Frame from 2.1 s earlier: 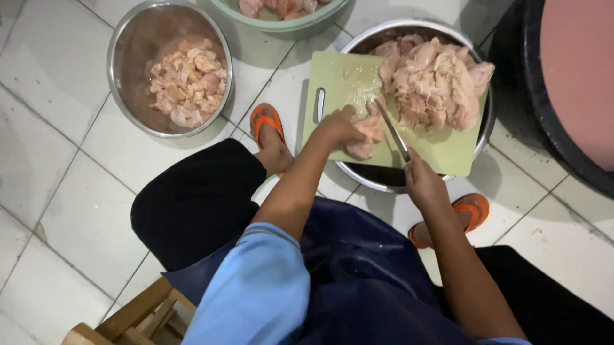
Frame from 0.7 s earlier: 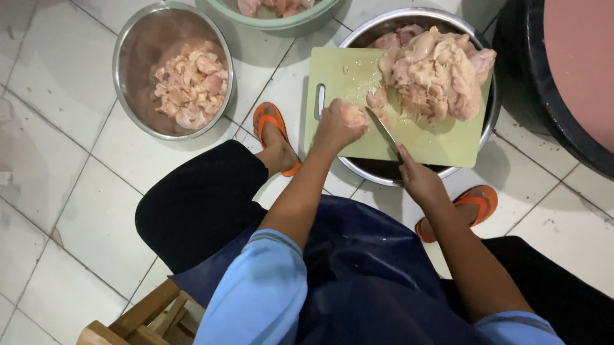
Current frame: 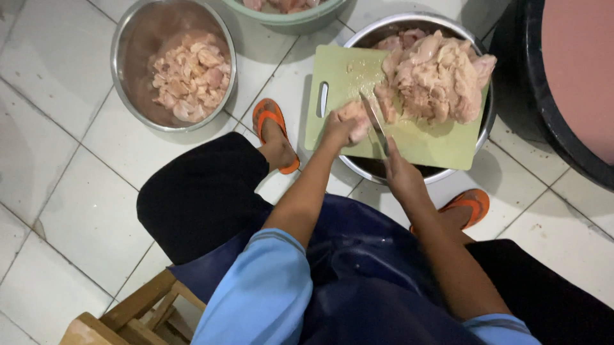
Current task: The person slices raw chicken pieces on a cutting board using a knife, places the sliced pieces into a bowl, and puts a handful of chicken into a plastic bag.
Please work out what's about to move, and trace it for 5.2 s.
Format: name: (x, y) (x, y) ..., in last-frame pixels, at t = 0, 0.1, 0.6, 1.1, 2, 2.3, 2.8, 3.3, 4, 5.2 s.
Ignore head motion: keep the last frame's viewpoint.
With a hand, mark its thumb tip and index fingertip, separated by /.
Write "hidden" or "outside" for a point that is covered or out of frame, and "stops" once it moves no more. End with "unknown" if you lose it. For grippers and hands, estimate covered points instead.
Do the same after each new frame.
white-handled kitchen knife: (379, 132) (381, 134) (382, 135) (361, 106) (356, 101) (361, 111) (368, 130) (368, 138) (385, 143) (412, 114)
raw chicken piece: (354, 119) (355, 118) (355, 122) (353, 120) (351, 117) (352, 119) (356, 132) (332, 40) hidden hidden
small raw chicken slice: hidden hidden hidden hidden hidden (365, 110) (365, 110) (365, 110) (372, 80) hidden
left hand: (367, 120)/(348, 113) (359, 119)/(342, 114) (359, 124)/(349, 114) (358, 122)/(348, 106) (352, 115)/(341, 106) (355, 119)/(344, 108) (368, 134)/(362, 124) (337, 33)/(332, 36) (378, 101)/(375, 78) (430, 96)/(424, 43)
right hand: (384, 160)/(387, 136) (390, 161)/(390, 136) (393, 172)/(391, 143) (372, 142)/(369, 116) (368, 136)/(363, 110) (376, 152)/(371, 124) (381, 163)/(378, 136) (381, 170)/(377, 145) (409, 173)/(395, 148) (434, 116)/(457, 83)

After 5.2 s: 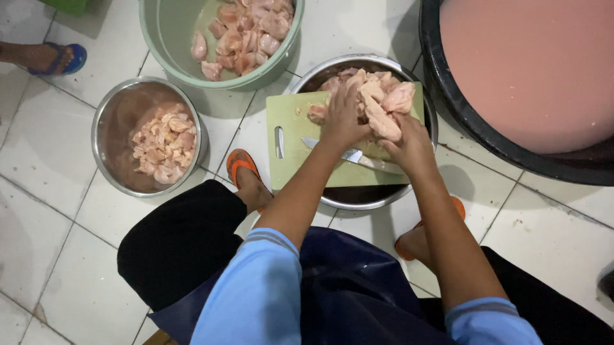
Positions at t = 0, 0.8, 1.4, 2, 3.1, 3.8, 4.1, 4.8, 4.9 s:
white-handled kitchen knife: (353, 156) (353, 156) (365, 151) (354, 146) (232, 130) (197, 142) stops
light green cutting board: (343, 139) (343, 139) (343, 139) (293, 161) (289, 174) (283, 169) (284, 169) stops
large clump of raw chicken: (376, 103) (370, 112) (372, 118) (372, 118) (372, 118) (362, 109) (365, 111) (366, 118) (365, 117)
left hand: (374, 127)/(356, 84) (368, 123)/(347, 101) (321, 107)/(313, 83) (236, 139)/(229, 129) (240, 152)/(236, 143) (230, 164)/(230, 158) stops
right hand: (380, 144)/(393, 112) (385, 128)/(386, 103) (381, 151)/(384, 147) (374, 160)/(375, 153) (250, 135)/(234, 125) (348, 129)/(361, 107) (350, 129)/(359, 108) (356, 137)/(381, 110) (351, 130)/(380, 102)

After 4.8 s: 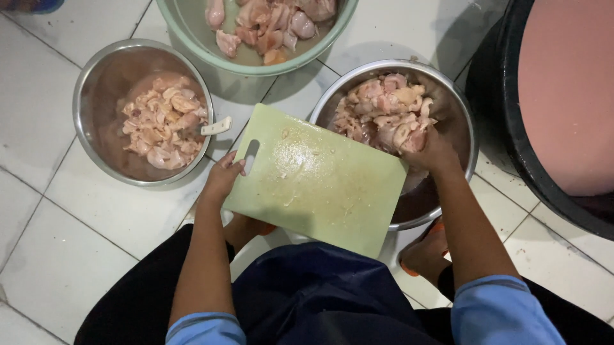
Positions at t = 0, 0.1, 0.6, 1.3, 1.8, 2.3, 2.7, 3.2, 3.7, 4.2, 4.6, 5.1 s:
light green cutting board: (315, 179) (317, 179) (320, 173) (324, 180) (327, 181) (351, 181) (349, 182) (339, 187) (364, 186) (391, 139) (388, 144) (388, 144)
large clump of raw chicken: (403, 129) (402, 128) (398, 132) (413, 134) (410, 134) (407, 136) (394, 135) (395, 135) (419, 119) (388, 153) (379, 154) (379, 152)
left hand: (244, 162)/(242, 152) (243, 162)/(241, 152) (245, 157)/(243, 149) (249, 162)/(247, 155) (251, 162)/(249, 156) (269, 161)/(265, 154) (270, 162)/(265, 154) (263, 167)/(258, 160) (289, 162)/(283, 156) (312, 142)/(304, 138) (313, 146)/(297, 135) (384, 177)/(375, 131)
right hand: (397, 155)/(424, 126) (393, 147)/(425, 117) (395, 127)/(406, 114) (435, 102)/(425, 120) (425, 125)/(434, 116) (427, 135)/(417, 145) (415, 132)/(417, 134) (394, 133)/(400, 121) (439, 119)/(438, 107) (412, 148)/(416, 138) (401, 152)/(404, 145) (383, 184)/(411, 137)

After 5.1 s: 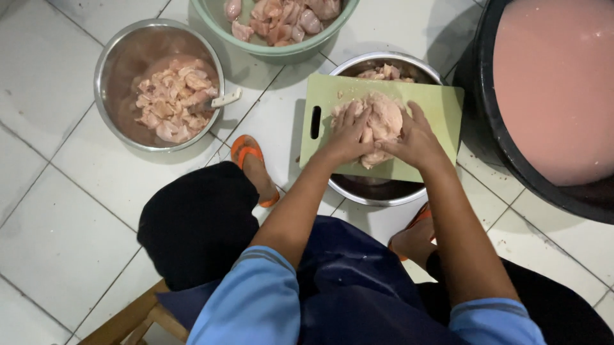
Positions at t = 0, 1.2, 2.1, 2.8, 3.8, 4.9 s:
white-handled kitchen knife: (216, 103) (216, 103) (417, 185) (384, 179) (442, 161) (389, 174)
large clump of raw chicken: (372, 127) (379, 128) (371, 130) (367, 125) (356, 127) (355, 127)
left hand: (376, 147)/(370, 107) (360, 153)/(347, 125) (373, 147)/(374, 128) (380, 145)/(375, 118) (368, 145)/(370, 134) (372, 150)/(375, 132)
right hand: (375, 148)/(401, 110) (234, 110)/(214, 97) (433, 241)/(440, 207) (401, 237)/(408, 203) (516, 180)/(465, 167) (414, 238)/(403, 185)

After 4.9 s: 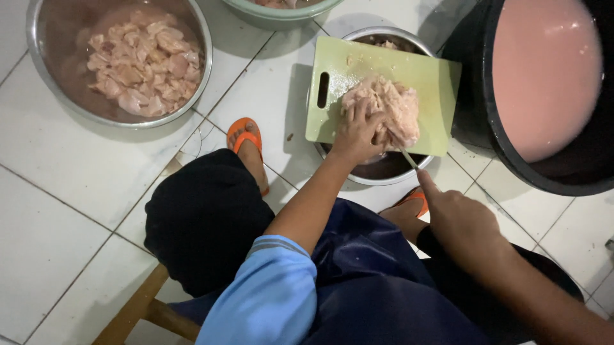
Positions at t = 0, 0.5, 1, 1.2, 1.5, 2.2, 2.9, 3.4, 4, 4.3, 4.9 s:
white-handled kitchen knife: (411, 161) (429, 140) (442, 124) (445, 133) (428, 167) (454, 157) (448, 145) (485, 174) (426, 131) (419, 102) (440, 99)
large clump of raw chicken: (383, 113) (393, 105) (393, 105) (396, 112) (401, 123) (411, 127) (414, 125) (424, 128) (407, 139) (405, 126) (419, 100)
left hand: (380, 135)/(383, 117) (319, 94)/(315, 63) (313, 115)/(310, 80) (405, 128)/(419, 80) (415, 124)/(415, 116) (413, 115)/(412, 110) (413, 111)/(410, 106) (410, 104)/(409, 104) (381, 140)/(392, 125) (377, 106)/(378, 92) (365, 82)/(356, 68)
right hand: (437, 222)/(424, 172) (480, 182)/(446, 146) (508, 139)/(454, 131) (494, 153)/(455, 130) (449, 223)/(442, 175) (480, 170)/(459, 153) (469, 158)/(451, 143) (490, 232)/(476, 192) (419, 153)/(421, 147) (409, 129)/(414, 117) (404, 120)/(431, 93)

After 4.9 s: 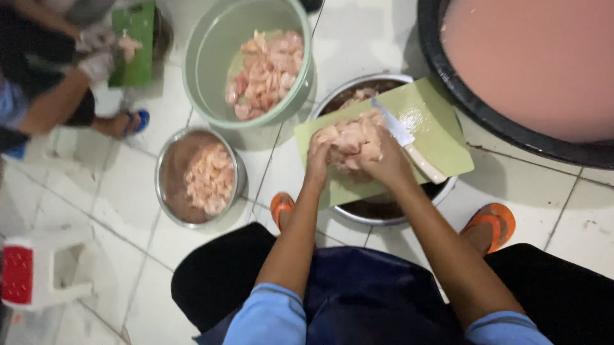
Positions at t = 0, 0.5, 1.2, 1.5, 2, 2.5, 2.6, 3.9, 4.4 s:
white-handled kitchen knife: (407, 141) (407, 141) (407, 141) (407, 141) (407, 141) (407, 141) (407, 141) (404, 143) (395, 172)
large clump of raw chicken: (350, 143) (348, 143) (336, 146) (335, 149) (339, 146) (336, 146) (336, 147) (360, 149) (346, 157)
left hand: (328, 138)/(324, 128) (356, 157)/(345, 136) (346, 153)/(352, 136) (346, 156)/(352, 144) (355, 157)/(338, 146) (353, 156)/(342, 148) (353, 155)/(342, 146) (366, 165)/(359, 147) (340, 178)/(335, 155)
right hand: (357, 160)/(377, 126) (355, 167)/(359, 137) (349, 159)/(362, 138) (360, 143)/(368, 137) (354, 155)/(366, 124) (353, 154)/(362, 124) (353, 155)/(363, 124) (413, 164)/(416, 148) (413, 195)/(411, 176)

